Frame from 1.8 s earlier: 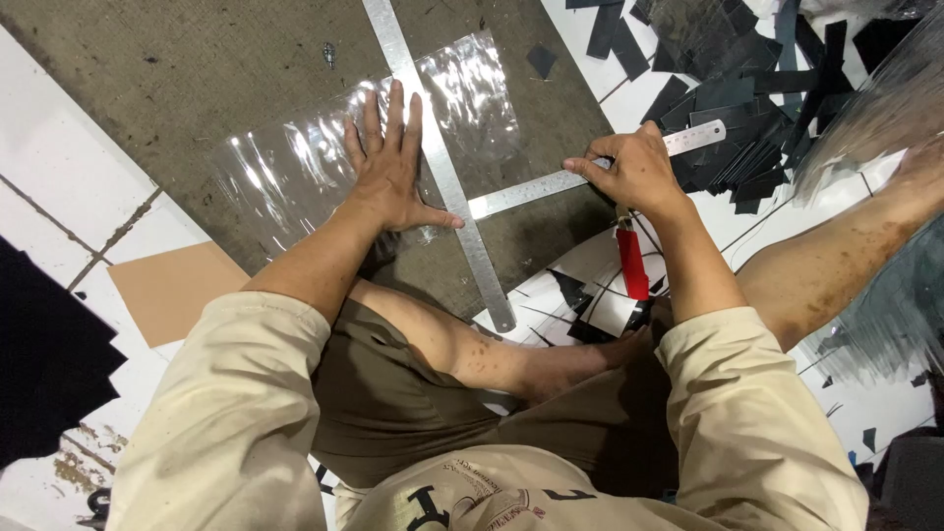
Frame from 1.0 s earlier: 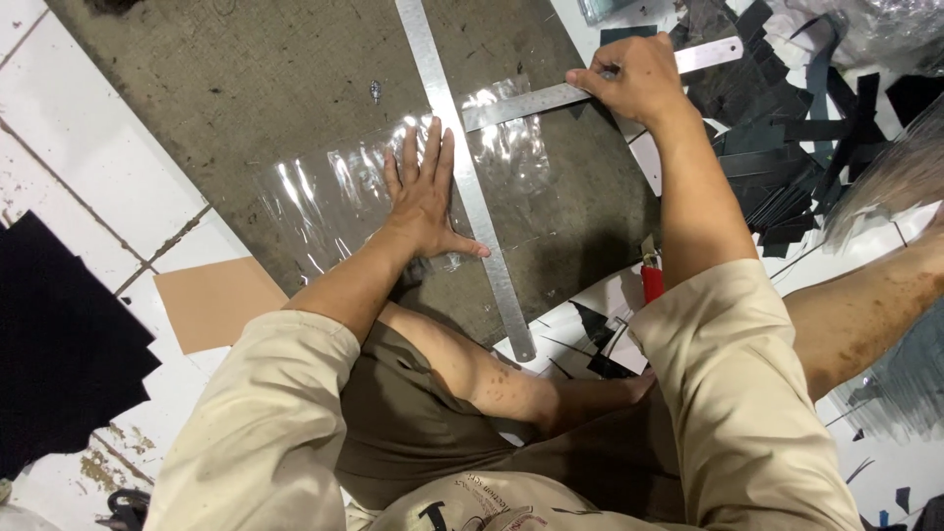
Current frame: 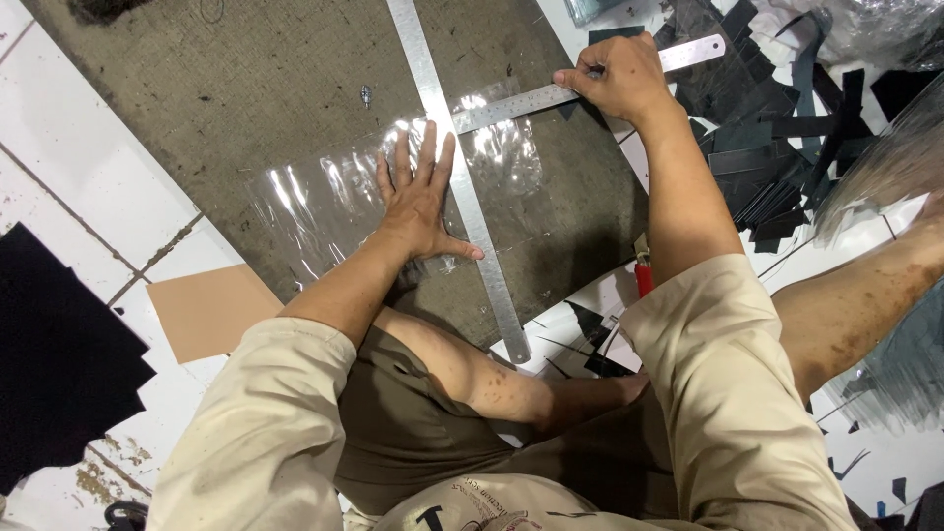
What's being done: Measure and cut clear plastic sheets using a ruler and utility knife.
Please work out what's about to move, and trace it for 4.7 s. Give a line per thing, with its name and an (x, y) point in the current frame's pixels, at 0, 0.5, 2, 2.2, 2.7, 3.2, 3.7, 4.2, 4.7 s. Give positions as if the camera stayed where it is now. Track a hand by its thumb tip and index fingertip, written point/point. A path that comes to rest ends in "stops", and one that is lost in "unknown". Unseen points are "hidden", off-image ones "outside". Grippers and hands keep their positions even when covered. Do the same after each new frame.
short steel ruler: (592, 84) (592, 85) (594, 82) (594, 82) (609, 177) (612, 197) (613, 195) (613, 193) (572, 126)
right hand: (556, 78)/(586, 84) (556, 79)/(584, 85) (556, 74)/(587, 85) (556, 75)/(587, 86) (586, 174)/(602, 178) (583, 193)/(607, 197) (582, 192)/(607, 195) (583, 191)/(606, 196) (584, 164)/(587, 135)

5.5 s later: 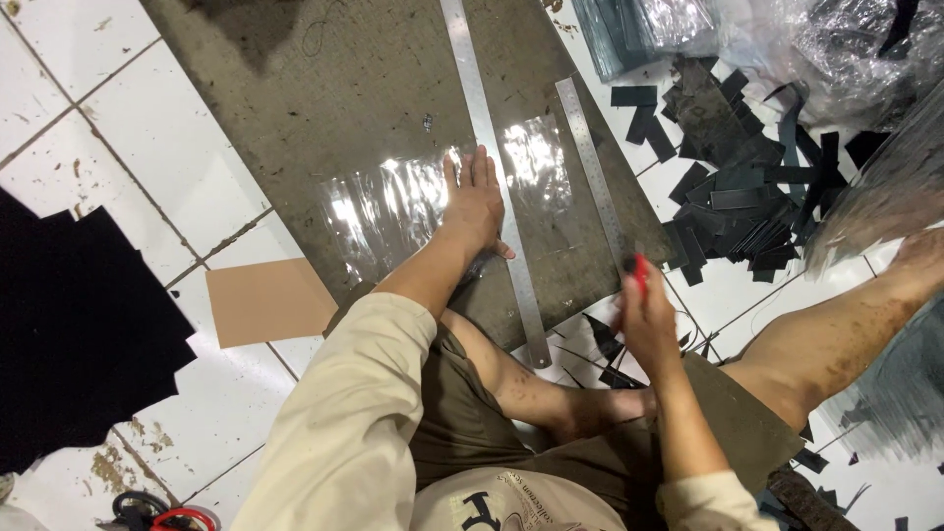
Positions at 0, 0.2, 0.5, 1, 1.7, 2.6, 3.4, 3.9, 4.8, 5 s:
red utility knife: (640, 276) (557, 201) (520, 153) (522, 180) (551, 292) (522, 188) (555, 236) (513, 150) (570, 238) (587, 218)
right hand: (619, 281)/(627, 262) (550, 225)/(554, 180) (523, 170)/(518, 134) (537, 195)/(528, 161) (565, 332)/(559, 283) (529, 213)/(519, 197) (564, 273)/(553, 229) (522, 176)/(512, 149) (562, 261)/(575, 259) (565, 240)/(580, 241)

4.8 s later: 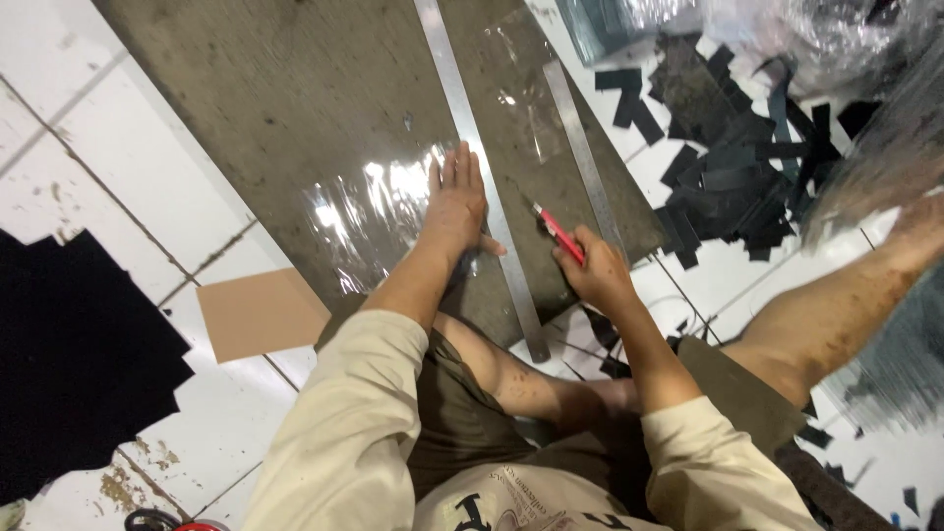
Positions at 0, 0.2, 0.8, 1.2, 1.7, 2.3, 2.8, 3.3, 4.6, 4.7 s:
long steel ruler: (481, 171) (481, 171) (481, 171) (481, 171) (481, 171) (481, 171) (491, 175) (468, 183) (478, 205) (476, 204)
short steel ruler: (586, 162) (586, 162) (586, 162) (586, 162) (586, 162) (586, 162) (586, 162) (586, 162) (625, 225) (623, 225)
red utility knife: (559, 236) (575, 214) (612, 73) outside outside (658, 266) (663, 298) stops
clear plastic sheet: (398, 221) (398, 221) (398, 221) (398, 221) (398, 221) (399, 213) (451, 221) (460, 214) (448, 208) (448, 208)
small clear plastic strip: (524, 91) (524, 91) (556, 83) outside outside hidden hidden hidden hidden hidden
left hand: (506, 258)/(474, 156) (506, 257)/(475, 156) (512, 257)/(479, 156) (504, 260)/(478, 154) (504, 261)/(478, 152) (439, 230)/(415, 168) (479, 263)/(448, 171) (485, 265)/(454, 170) (489, 276)/(467, 162) (490, 274)/(464, 163)
right hand: (553, 257)/(567, 255) (556, 235)/(572, 236) (582, 88)/(591, 83) outside outside (644, 267)/(662, 265) (531, 335)/(555, 297) (525, 361)/(531, 315) (607, 224)/(626, 222) (603, 223)/(623, 221)

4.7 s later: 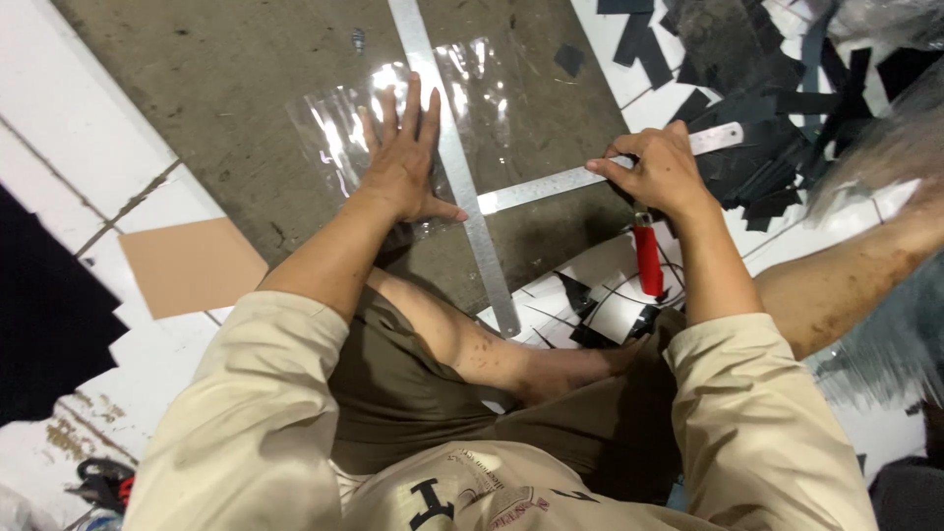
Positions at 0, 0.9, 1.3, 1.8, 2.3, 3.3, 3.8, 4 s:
long steel ruler: (447, 139) (448, 135) (448, 134) (446, 134) (441, 133) (442, 127) (433, 115) (433, 115)
short steel ruler: (611, 170) (610, 166) (610, 166) (612, 158) (586, 48) (590, 40) (601, 89) (612, 165)
right hand: (590, 168)/(612, 166) (588, 162)/(611, 164) (587, 162)/(611, 163) (594, 157)/(612, 159) (562, 44)/(589, 46) (555, 41)/(582, 36) (585, 81)/(605, 82) (596, 165)/(614, 164)

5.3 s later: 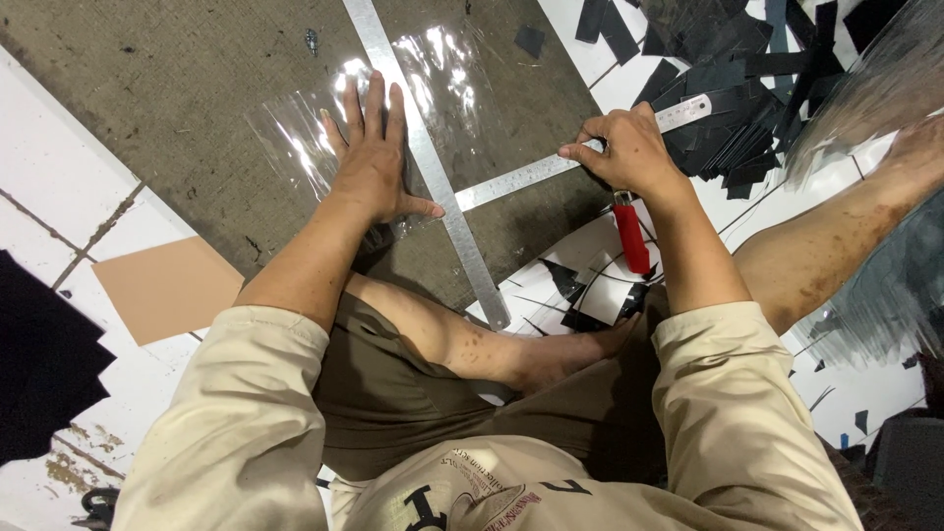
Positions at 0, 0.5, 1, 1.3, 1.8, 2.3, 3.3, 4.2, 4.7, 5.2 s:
short steel ruler: (584, 153) (583, 156) (540, 104) stops
red utility knife: (630, 235) (630, 235) (630, 235) (618, 224) (458, 112) (415, 78) (486, 225) (435, 146) (491, 241) (411, 74)
left hand: (437, 215)/(396, 84) (441, 217)/(397, 85) (446, 215)/(401, 92) (448, 208)/(403, 92) (446, 201)/(406, 92) (446, 201)/(407, 91) (447, 196)/(404, 84) (445, 198)/(408, 82) stops
right hand: (559, 154)/(584, 149) (563, 153)/(588, 151) (579, 179)/(601, 151) (607, 238)/(629, 218) (475, 147)/(466, 101) (444, 111)/(421, 68) (521, 260)/(498, 218) (463, 169)/(446, 128) (519, 275)/(498, 231) (442, 105)/(421, 66)

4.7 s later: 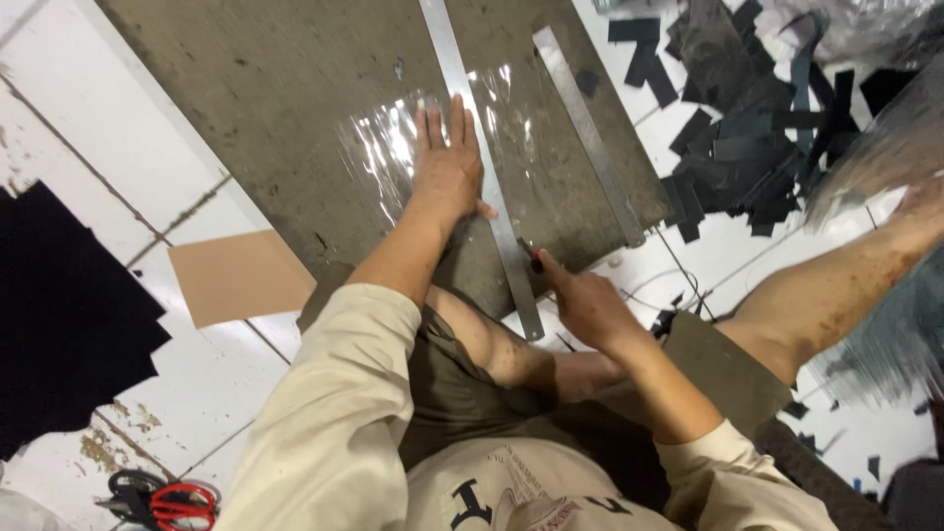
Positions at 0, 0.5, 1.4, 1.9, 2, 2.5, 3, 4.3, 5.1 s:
red utility knife: (538, 260) (484, 98) (561, 271) (600, 155) (648, 118) outside (666, 225) (666, 274) (666, 274)
clear plastic sheet: (440, 158) (440, 158) (440, 158) (440, 158) (440, 158) (448, 149) (451, 162) (467, 158) (464, 150)
small clear plastic strip: hidden hidden (522, 142) (549, 178) (577, 161) outside hidden hidden hidden
left hand: (493, 219)/(465, 109) (491, 221)/(468, 117) (495, 216)/(466, 114) (500, 219)/(475, 115) (500, 216)/(476, 111) (457, 212)/(443, 105) (483, 199)/(469, 99) (441, 162)/(401, 94) (415, 124)/(402, 127)
right hand: (560, 295)/(541, 252) (502, 130)/(486, 93) (546, 287)/(553, 265) (562, 177)/(571, 172) (612, 142)/(622, 133) outside (663, 239)/(680, 218) (522, 312)/(527, 260) (444, 208)/(467, 190)

